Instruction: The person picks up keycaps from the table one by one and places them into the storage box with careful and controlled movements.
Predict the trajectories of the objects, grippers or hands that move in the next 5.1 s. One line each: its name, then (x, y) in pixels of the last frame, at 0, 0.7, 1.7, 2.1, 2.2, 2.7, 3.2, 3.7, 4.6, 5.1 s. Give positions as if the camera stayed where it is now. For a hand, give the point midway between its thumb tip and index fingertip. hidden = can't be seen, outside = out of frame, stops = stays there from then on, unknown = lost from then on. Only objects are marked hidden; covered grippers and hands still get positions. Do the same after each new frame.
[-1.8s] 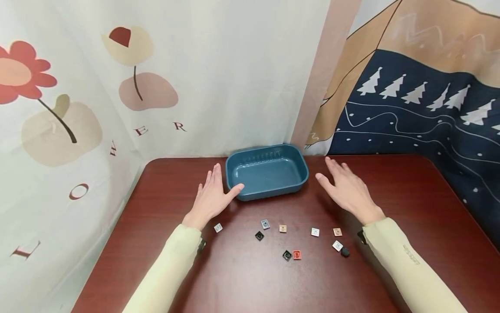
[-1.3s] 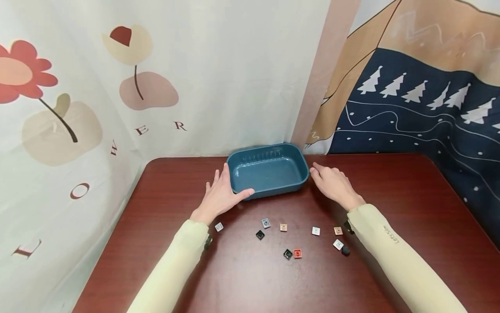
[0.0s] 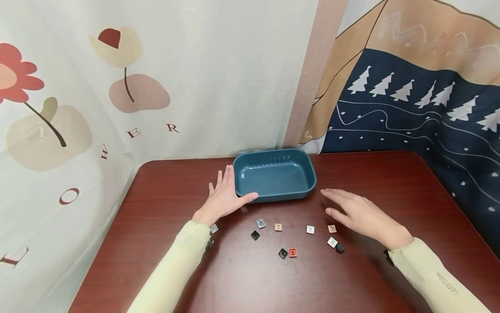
beige keycap: (332, 229) (332, 229) (319, 195) (306, 178) (300, 174) (293, 173) stops
right hand: (319, 202) (323, 233) (310, 198) (297, 179) (292, 176) (286, 175) (286, 173) (303, 185) (299, 225) (298, 233)

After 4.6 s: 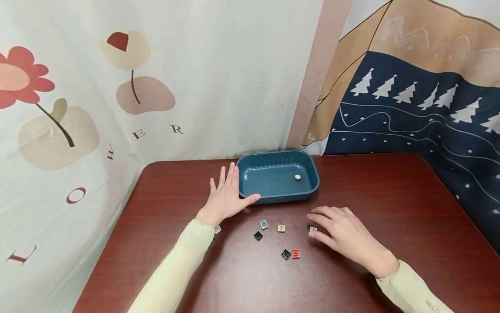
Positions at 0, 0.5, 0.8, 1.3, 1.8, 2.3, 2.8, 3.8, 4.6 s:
white keycap: (313, 230) (313, 230) (313, 230) (312, 233) (312, 207) (303, 182) (294, 176) (290, 179) (287, 192)
right hand: (302, 226) (301, 234) (302, 235) (304, 234) (304, 208) (294, 183) (285, 179) (283, 179) (289, 178)

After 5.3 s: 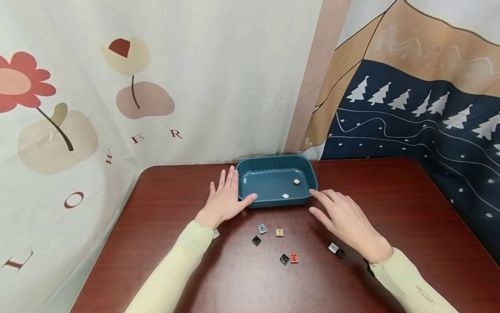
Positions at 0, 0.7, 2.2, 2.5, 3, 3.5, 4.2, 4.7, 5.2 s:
white keycap: (333, 248) (333, 248) (329, 234) (323, 219) (306, 194) (290, 179) (283, 180) (284, 191) (284, 191)
right hand: (305, 202) (317, 233) (320, 236) (314, 220) (298, 196) (281, 179) (273, 180) (278, 175) (288, 180)

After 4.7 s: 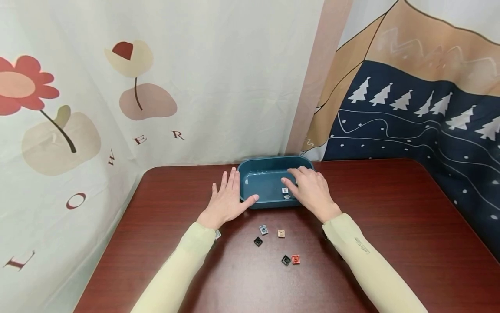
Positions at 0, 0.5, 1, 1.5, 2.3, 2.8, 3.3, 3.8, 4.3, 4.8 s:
black keycap: (344, 255) (344, 255) (344, 255) (344, 255) (344, 255) (344, 255) (344, 249) (338, 236) (335, 219) (324, 199)
right hand: (279, 176) (289, 181) (305, 199) (322, 219) (326, 251) (332, 259) (333, 252) (328, 239) (324, 220) (314, 202)

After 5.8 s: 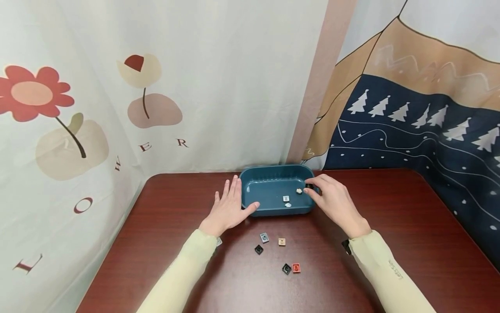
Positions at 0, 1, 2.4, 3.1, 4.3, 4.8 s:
black keycap: (309, 185) (300, 188) (301, 198) stops
right hand: (298, 188) (290, 190) (293, 217) (285, 250) (286, 273) (288, 270)

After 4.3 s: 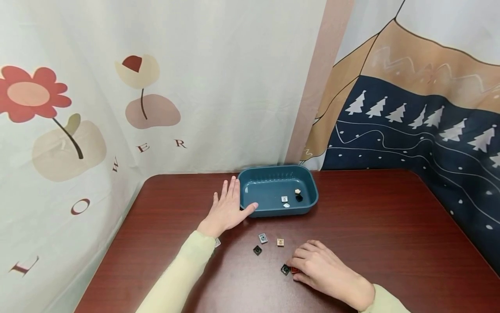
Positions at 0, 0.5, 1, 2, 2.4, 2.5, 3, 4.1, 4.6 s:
red keycap: (295, 270) (295, 269) (298, 256) (311, 210) (310, 196) (309, 192) (302, 183) (289, 191) (289, 191)
right hand: (284, 273) (286, 271) (290, 258) (302, 211) (301, 198) (299, 194) (292, 184) (284, 184) (300, 185)

